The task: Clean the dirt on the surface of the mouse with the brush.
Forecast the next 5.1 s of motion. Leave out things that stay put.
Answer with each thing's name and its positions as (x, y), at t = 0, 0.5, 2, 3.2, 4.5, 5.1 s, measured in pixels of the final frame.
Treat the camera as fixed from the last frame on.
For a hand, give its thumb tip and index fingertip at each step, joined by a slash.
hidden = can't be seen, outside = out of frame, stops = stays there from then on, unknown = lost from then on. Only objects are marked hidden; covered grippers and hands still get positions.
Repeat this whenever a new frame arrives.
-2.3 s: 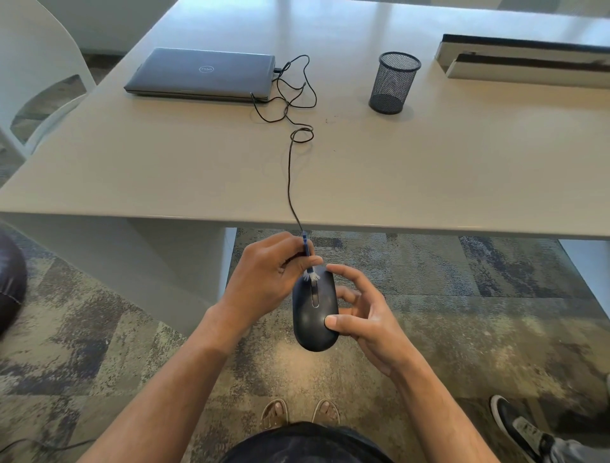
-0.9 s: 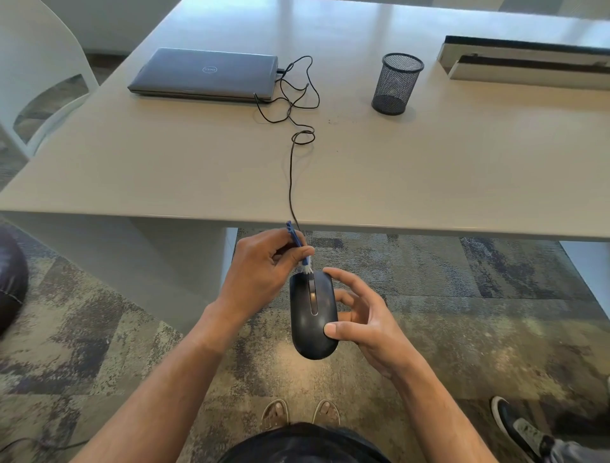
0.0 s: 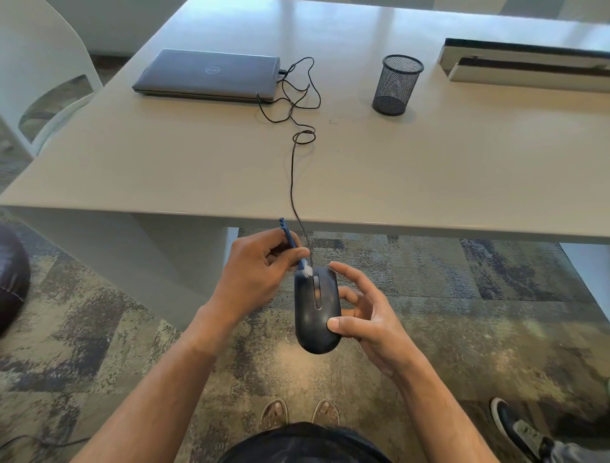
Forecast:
black wired computer mouse: (317, 310) (316, 304) (313, 288) (313, 286) (319, 282) (315, 298)
small blue brush with white bristles: (295, 246) (300, 264) (292, 251) (300, 250) (302, 260) (298, 237)
left hand: (304, 250)/(301, 246) (310, 269)/(304, 267) (304, 258)/(303, 255) (303, 255)/(301, 260) (315, 266)/(313, 265) (309, 240)/(302, 241)
right hand: (327, 322)/(329, 266) (324, 313)/(329, 261) (319, 300)/(326, 251) (320, 297)/(327, 248) (326, 294)/(331, 247) (325, 309)/(325, 258)

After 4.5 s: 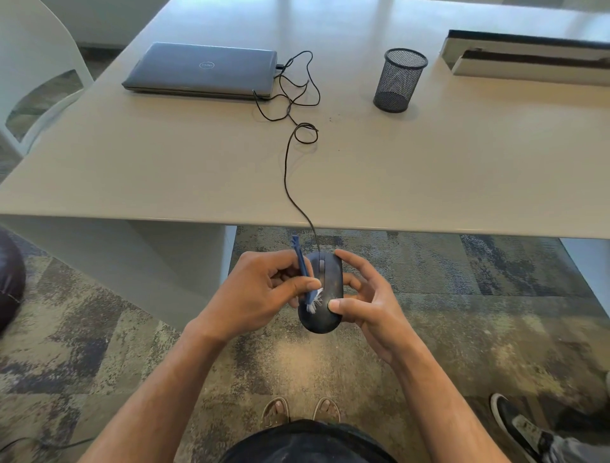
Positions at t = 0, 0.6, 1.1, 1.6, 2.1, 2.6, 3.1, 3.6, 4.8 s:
black wired computer mouse: (321, 292) (317, 309) (319, 309) (320, 302) (318, 297) (321, 302) (322, 302) (324, 296) (326, 296)
small blue brush with white bristles: (304, 273) (298, 246) (307, 260) (319, 260) (317, 263) (328, 263) (332, 265) (318, 257) (275, 229)
left hand: (318, 280)/(315, 277) (310, 249)/(303, 250) (322, 267)/(318, 265) (331, 269)/(329, 265) (324, 268)/(315, 268) (333, 265)/(327, 267) (338, 267)/(332, 268) (329, 265)/(328, 264) (283, 227)/(284, 226)
right hand: (329, 306)/(333, 255) (328, 322)/(327, 266) (329, 319)/(330, 264) (321, 328)/(329, 261) (319, 331)/(326, 259) (318, 330)/(326, 257) (322, 333)/(328, 259) (326, 329)/(332, 257) (330, 333)/(332, 259)

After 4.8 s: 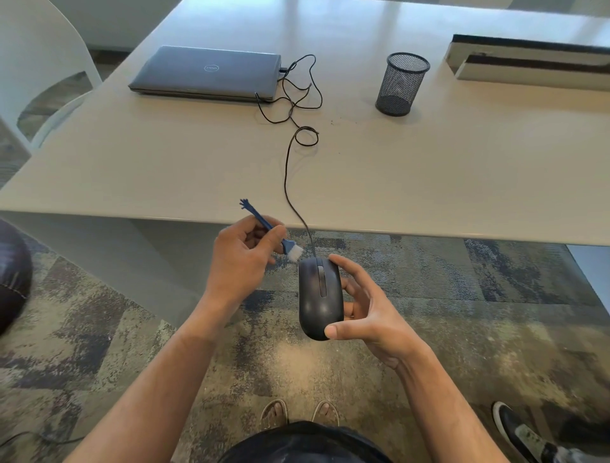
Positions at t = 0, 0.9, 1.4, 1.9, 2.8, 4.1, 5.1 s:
black wired computer mouse: (321, 298) (327, 276) (331, 259) (332, 251) (329, 265) (333, 262) (341, 240)
small blue brush with white bristles: (272, 230) (271, 240) (274, 245) (269, 252) (273, 230) (275, 236) (262, 239)
left hand: (280, 228)/(281, 227) (282, 240)/(282, 237) (286, 247)/(287, 244) (279, 252)/(281, 249) (285, 231)/(284, 226) (289, 239)/(289, 235) (276, 236)/(276, 233)
right hand: (324, 334)/(328, 260) (330, 310)/(332, 242) (334, 293)/(342, 228) (333, 286)/(345, 220) (333, 298)/(332, 232) (338, 295)/(339, 228) (344, 275)/(351, 210)

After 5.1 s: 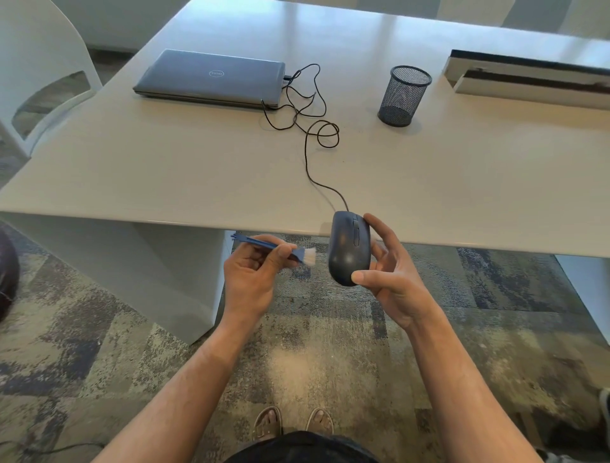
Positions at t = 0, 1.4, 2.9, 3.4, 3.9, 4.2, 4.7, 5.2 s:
black wired computer mouse: (349, 248) (345, 267) (344, 291) (341, 299) (339, 301) (338, 305) (340, 298) (335, 305)
small blue brush with white bristles: (274, 246) (276, 242) (283, 264) (277, 248) (287, 266) (283, 257) (285, 274) (281, 256)
left hand: (288, 243)/(286, 240) (293, 239)/(290, 235) (296, 260)/(295, 258) (289, 246)/(288, 245) (302, 266)/(300, 263) (296, 254)/(293, 252) (299, 273)/(298, 270) (295, 255)/(292, 253)
right hand: (353, 283)/(358, 219) (354, 299)/(346, 233) (352, 326)/(344, 256) (349, 334)/(339, 263) (345, 337)/(337, 266) (346, 342)/(336, 269) (348, 332)/(338, 263) (343, 341)/(332, 268)

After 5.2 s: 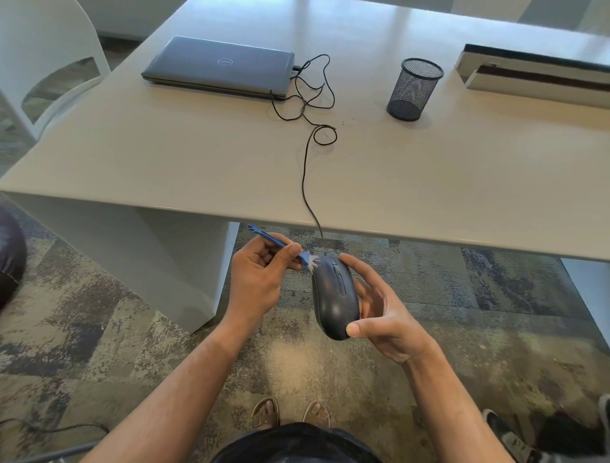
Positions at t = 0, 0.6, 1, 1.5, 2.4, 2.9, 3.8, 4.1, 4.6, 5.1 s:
black wired computer mouse: (335, 296) (339, 284) (349, 263) (340, 274) (348, 270) (343, 272) (342, 268) (348, 262) (350, 256) (340, 273)
small blue brush with white bristles: (283, 245) (285, 259) (297, 279) (278, 241) (280, 251) (291, 256) (287, 244) (298, 269) (302, 286) (271, 240)
left hand: (297, 245)/(294, 243) (300, 263)/(298, 260) (309, 279)/(308, 276) (290, 238)/(290, 237) (293, 248)/(292, 243) (305, 255)/(304, 251) (302, 246)/(300, 242) (313, 270)/(312, 264) (315, 285)/(315, 281) (285, 239)/(284, 234)
right hand: (342, 332)/(333, 260) (345, 316)/(340, 249) (353, 296)/(354, 231) (344, 308)/(343, 240) (357, 304)/(349, 238) (351, 304)/(343, 239) (351, 299)/(342, 235) (355, 293)/(350, 232) (357, 289)/(355, 227) (350, 306)/(339, 238)

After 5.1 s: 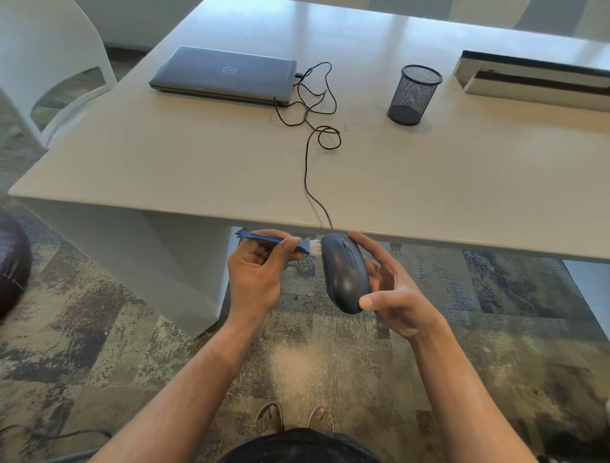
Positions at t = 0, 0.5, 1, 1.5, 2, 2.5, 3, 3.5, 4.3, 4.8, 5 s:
black wired computer mouse: (346, 273) (350, 271) (359, 264) (356, 267) (349, 279) (348, 283) (345, 291) (340, 291) (342, 290) (335, 305) (330, 305)
small blue brush with white bristles: (279, 241) (300, 259) (317, 281) (307, 272) (293, 243) (296, 263) (282, 248) (292, 268) (290, 267) (280, 234) (297, 226)
left hand: (293, 239)/(291, 235) (314, 262)/(314, 257) (329, 282)/(329, 277) (318, 272)/(319, 267) (308, 242)/(304, 241) (310, 259)/(307, 259) (295, 244)/(293, 244) (304, 264)/(303, 262) (303, 264)/(300, 263) (286, 228)/(291, 234) (302, 222)/(307, 230)
right hand: (356, 305)/(344, 238) (360, 302)/(349, 238) (369, 295)/(360, 232) (365, 297)/(354, 234) (356, 312)/(344, 246) (355, 315)/(344, 249) (354, 324)/(341, 257) (347, 322)/(336, 256) (349, 323)/(338, 256) (342, 338)/(337, 265) (338, 340)/(336, 264)

